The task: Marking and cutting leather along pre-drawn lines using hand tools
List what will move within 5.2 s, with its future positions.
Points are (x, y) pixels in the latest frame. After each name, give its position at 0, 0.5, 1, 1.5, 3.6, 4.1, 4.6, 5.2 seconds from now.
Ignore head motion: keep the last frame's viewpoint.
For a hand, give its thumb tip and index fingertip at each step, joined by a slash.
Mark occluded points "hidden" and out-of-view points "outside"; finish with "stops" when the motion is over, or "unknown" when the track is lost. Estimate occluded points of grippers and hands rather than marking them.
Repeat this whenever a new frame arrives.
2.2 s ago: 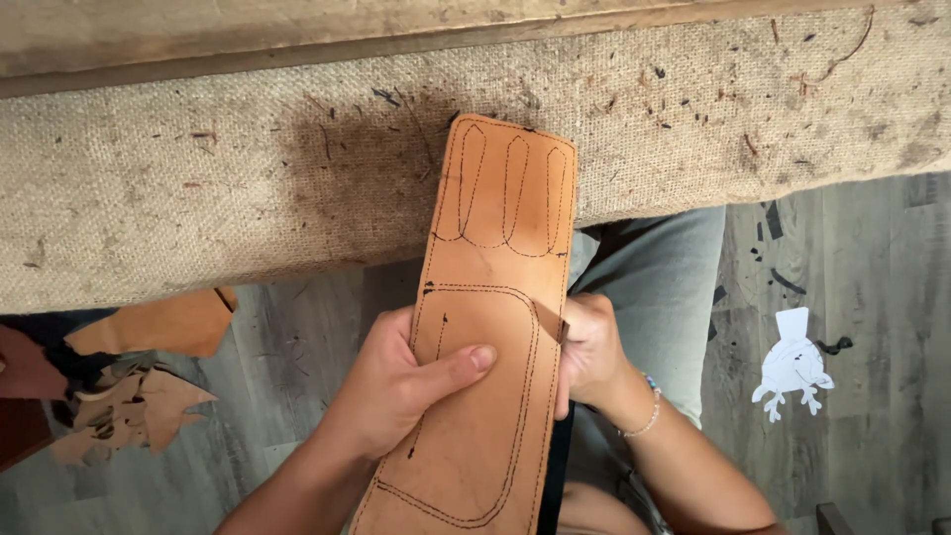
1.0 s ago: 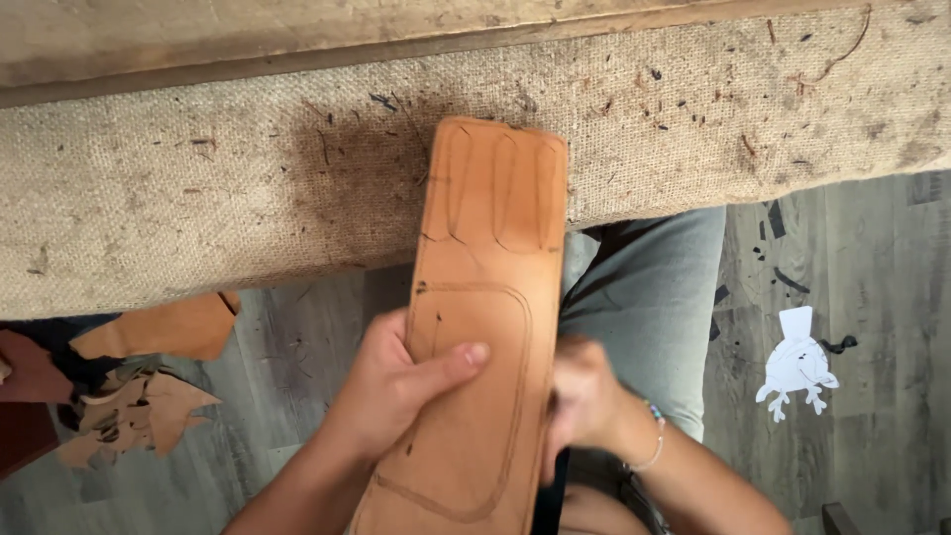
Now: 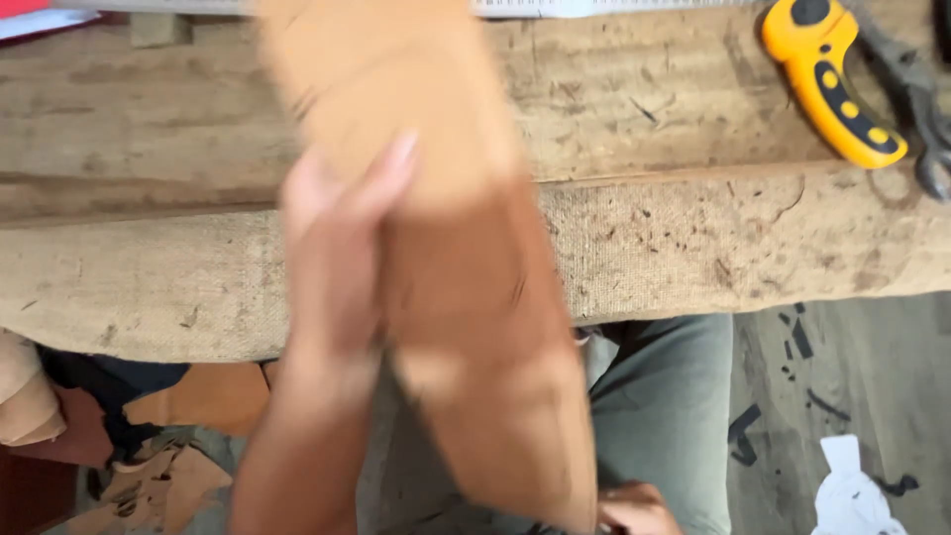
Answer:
tan stitched leather strip: (446, 223) (537, 227) (544, 220) (540, 245) (534, 192) stops
steel leather knife: (624, 472) (646, 467) (641, 416) (634, 452) hidden hidden (766, 372) (563, 348)
honing steel with cream handle: hidden hidden hidden hidden outside outside outside (531, 402)
left hand: (415, 141)/(410, 105) (482, 331)/(480, 318) (546, 397)/(553, 397) (539, 386)/(551, 376) (382, 213)/(412, 256) outside (265, 238)/(272, 223) (456, 492)/(454, 472)
right hand: (601, 532)/(623, 531) (590, 463)/(613, 483) (595, 416)/(597, 396) (601, 480)/(581, 432) unknown

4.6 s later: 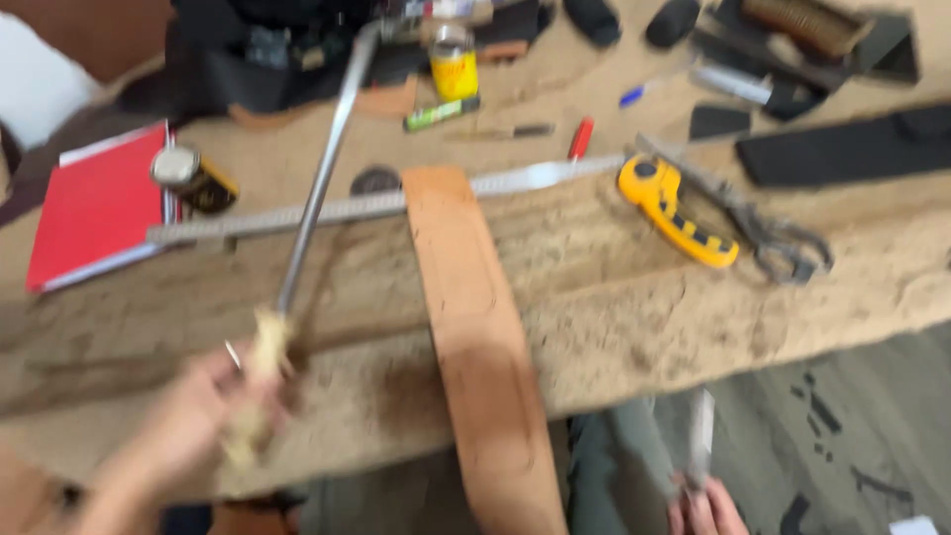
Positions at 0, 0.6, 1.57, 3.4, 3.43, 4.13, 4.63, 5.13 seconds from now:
steel leather knife: (698, 446) (481, 439) hidden hidden hidden hidden hidden (788, 512)
honing steel with cream handle: (305, 238) (477, 491) outside outside outside outside (585, 524) outside
left hand: (279, 386)/(285, 375) outside outside outside outside outside outside outside
right hand: (697, 490)/(670, 479) (510, 472)/(497, 483) outside outside outside outside outside outside

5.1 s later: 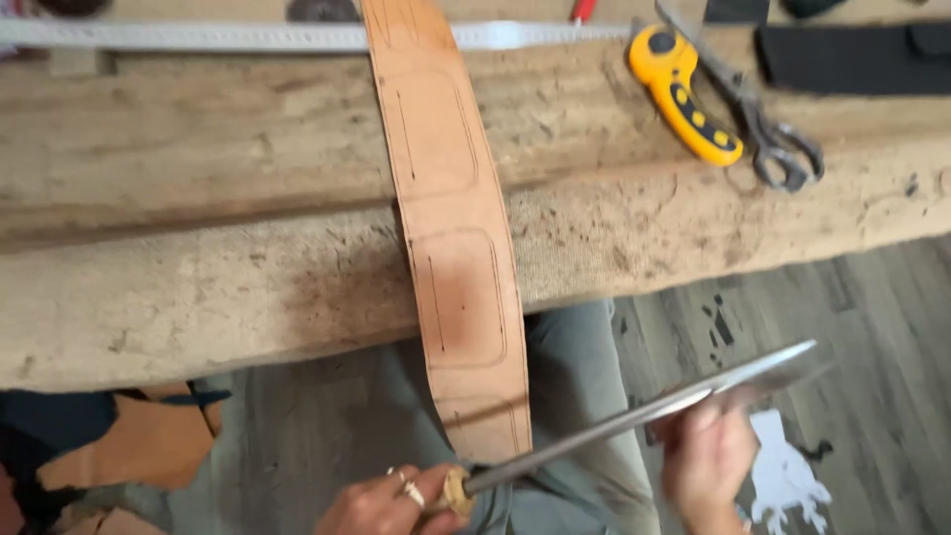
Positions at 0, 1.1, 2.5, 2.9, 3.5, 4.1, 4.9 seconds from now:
steel leather knife: (728, 398) hidden (666, 346) hidden hidden (568, 472) (564, 498)
honing steel with cream handle: (602, 429) (593, 421) (603, 418) (622, 427) (583, 393) (597, 411) (590, 388)
left hand: (458, 509)/(456, 465) (447, 502)/(451, 460) (444, 506)/(441, 462) (458, 517)/(454, 470) (435, 511)/(423, 468) stops
right hand: (670, 420)/(663, 423) (635, 426)/(624, 454) (636, 428)/(643, 457) (664, 425)/(651, 420) (631, 468)/(615, 500) (592, 504)/(600, 509) (599, 492)/(603, 495)

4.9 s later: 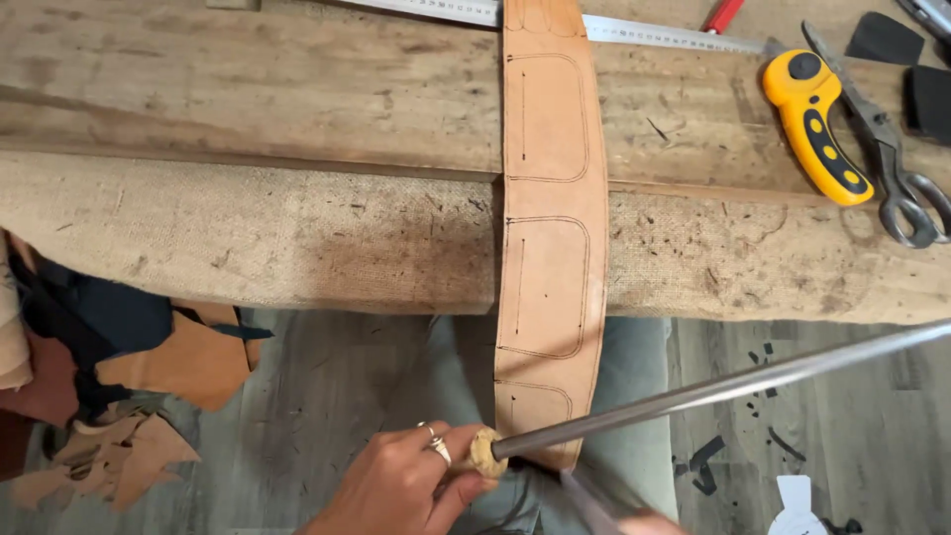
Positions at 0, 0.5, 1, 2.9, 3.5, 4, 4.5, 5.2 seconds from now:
steel leather knife: (591, 508) hidden hidden hidden hidden hidden hidden (626, 451)
honing steel with cream handle: (676, 401) (694, 444) (700, 446) (675, 453) (651, 410) (662, 425) (645, 383) (550, 378)
left hand: (490, 483)/(490, 438) (507, 508)/(505, 457) (509, 493)/(509, 448) (496, 504)/(496, 465) (486, 479)/(489, 448) (492, 472)/(491, 469) (479, 449)/(486, 426) (365, 421)/(348, 428)
right hand: (630, 511)/(632, 515) (728, 474)/(730, 492) (723, 471)/(715, 492) (680, 482)/(661, 490) (651, 454)/(640, 450) unknown

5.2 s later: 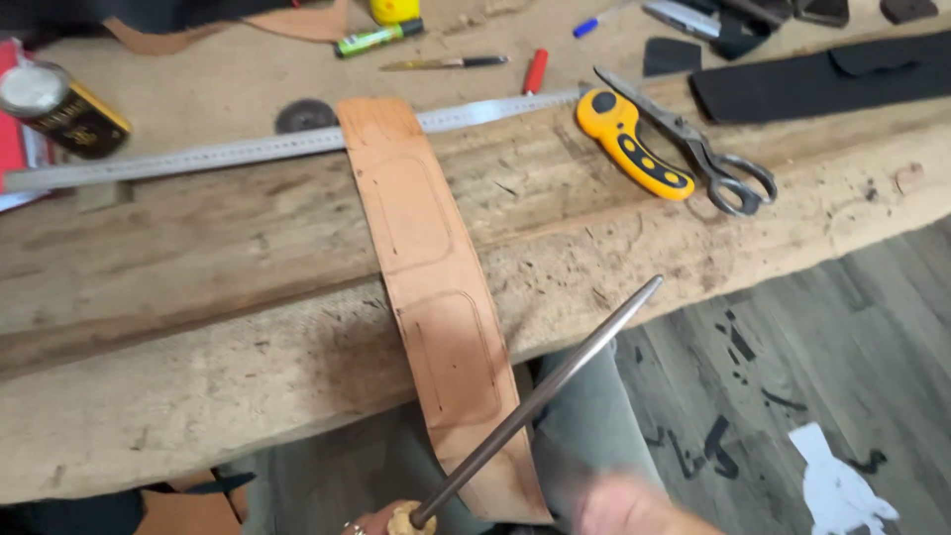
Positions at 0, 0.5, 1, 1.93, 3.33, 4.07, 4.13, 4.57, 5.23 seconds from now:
steel leather knife: (565, 476) (541, 473) (520, 471) hidden hidden hidden (530, 488) (520, 473) (520, 498)
honing steel with cream handle: (517, 421) (514, 423) (511, 425) hidden (564, 452) (556, 460) (546, 445) (534, 434) (519, 424)
right hand: (627, 418)/(619, 441) (608, 432)/(608, 460) (544, 492)/(561, 508) (602, 458)/(601, 485) (628, 444)/(619, 462) (615, 471)/(604, 482) (595, 516)/(597, 519) (560, 482)/(562, 506) (560, 487)/(565, 506)

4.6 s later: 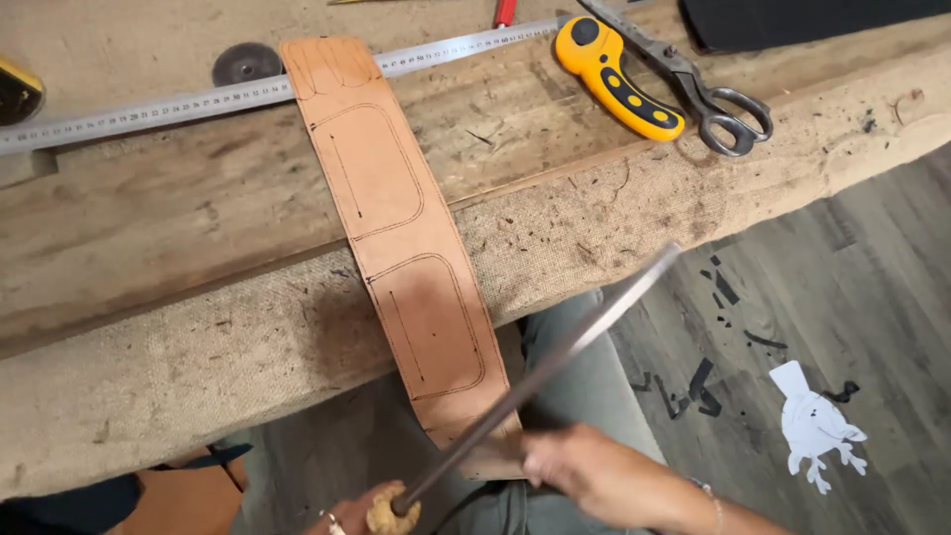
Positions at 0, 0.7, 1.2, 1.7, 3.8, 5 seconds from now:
steel leather knife: (498, 449) (497, 476) (654, 323) (516, 471) (566, 383) (589, 401)
honing steel with cream handle: (517, 397) (501, 389) (545, 403) (521, 404) (496, 380) (529, 412)
left hand: (413, 526)/(406, 485) (424, 502)/(413, 505) (416, 517)/(416, 480) (415, 492)/(423, 496) (398, 505)/(418, 479) (419, 534)/(420, 496)
right hand: (539, 455)/(541, 479) (538, 462)/(544, 480) (620, 396)/(598, 426) (578, 495)/(589, 494) (615, 434)/(575, 420) (618, 415)/(596, 426)

